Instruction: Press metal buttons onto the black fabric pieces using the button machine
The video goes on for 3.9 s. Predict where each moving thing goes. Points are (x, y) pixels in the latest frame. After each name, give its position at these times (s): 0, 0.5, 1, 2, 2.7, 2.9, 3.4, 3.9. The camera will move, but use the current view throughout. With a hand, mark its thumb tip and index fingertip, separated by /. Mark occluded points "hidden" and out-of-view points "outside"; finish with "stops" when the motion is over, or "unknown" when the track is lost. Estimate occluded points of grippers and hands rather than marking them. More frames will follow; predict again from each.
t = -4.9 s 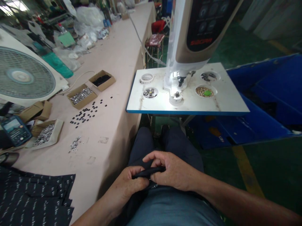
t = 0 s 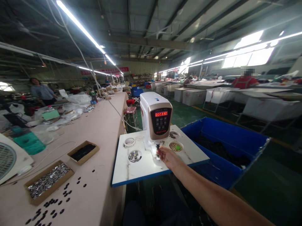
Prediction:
black patterned fabric piece: hidden hidden (169, 205) (176, 192) (174, 180) (174, 180) (173, 182) (172, 184)
right hand: (159, 148)/(160, 148) (158, 146)/(158, 147) outside/(163, 195) (166, 168)/(169, 172) (159, 152)/(162, 155) (158, 152)/(161, 155) (159, 151)/(158, 152) (159, 150)/(158, 150)

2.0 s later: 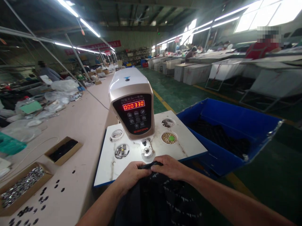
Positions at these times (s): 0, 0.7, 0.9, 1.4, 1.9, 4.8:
black patterned fabric piece: (161, 198) (162, 179) (162, 179) (161, 181) (160, 182) hidden
left hand: (153, 171)/(151, 172) (147, 149)/(148, 150) (147, 149)/(147, 150) (145, 148)/(142, 150) (143, 147)/(142, 150) unknown
right hand: (152, 168)/(156, 171) (147, 147)/(151, 150) (146, 146)/(150, 149) (147, 144)/(147, 146) (148, 143)/(148, 143) unknown

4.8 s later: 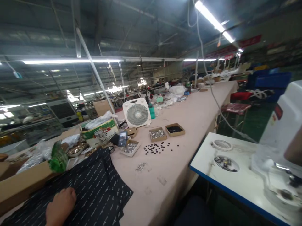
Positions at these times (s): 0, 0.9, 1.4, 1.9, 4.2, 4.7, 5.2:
black patterned fabric piece: (83, 191) (148, 220) outside outside hidden hidden hidden
small black metal button: hidden hidden hidden hidden (170, 148) (178, 166) (194, 203)
left hand: (73, 191)/(73, 198) (149, 222)/(156, 221) outside outside/(191, 225) unknown

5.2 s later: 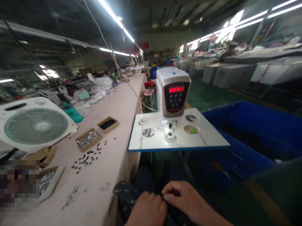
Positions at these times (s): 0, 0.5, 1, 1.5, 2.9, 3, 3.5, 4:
small black metal button: (132, 180) (164, 225) outside hidden hidden hidden hidden hidden
right hand: (166, 198)/(163, 199) outside/(159, 212) outside/(152, 212) outside/(148, 225) outside/(150, 213) outside/(150, 216) outside/(149, 217) outside/(149, 223)

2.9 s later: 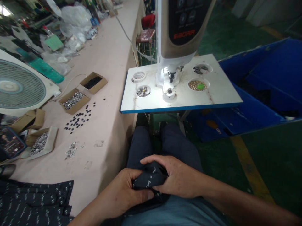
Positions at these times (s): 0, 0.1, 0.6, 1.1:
left hand: (153, 196)/(148, 196) (153, 197)/(148, 196) (152, 194)/(146, 194) (152, 196)/(142, 196)
right hand: (155, 188)/(141, 164) (155, 188)/(141, 165) (151, 185)/(140, 166) (155, 194)/(141, 170)

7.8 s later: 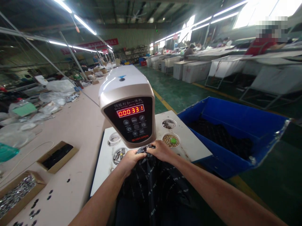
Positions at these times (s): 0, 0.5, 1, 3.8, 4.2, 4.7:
black patterned fabric piece: (153, 188) (153, 188) (151, 187) (222, 138) (231, 142) hidden
left hand: (149, 155)/(148, 155) (146, 153)/(144, 154) (143, 153)/(141, 151) unknown
right hand: (147, 149)/(147, 151) (147, 149)/(147, 149) (150, 146)/(149, 144) (231, 146)/(229, 150) (230, 147)/(232, 146) unknown

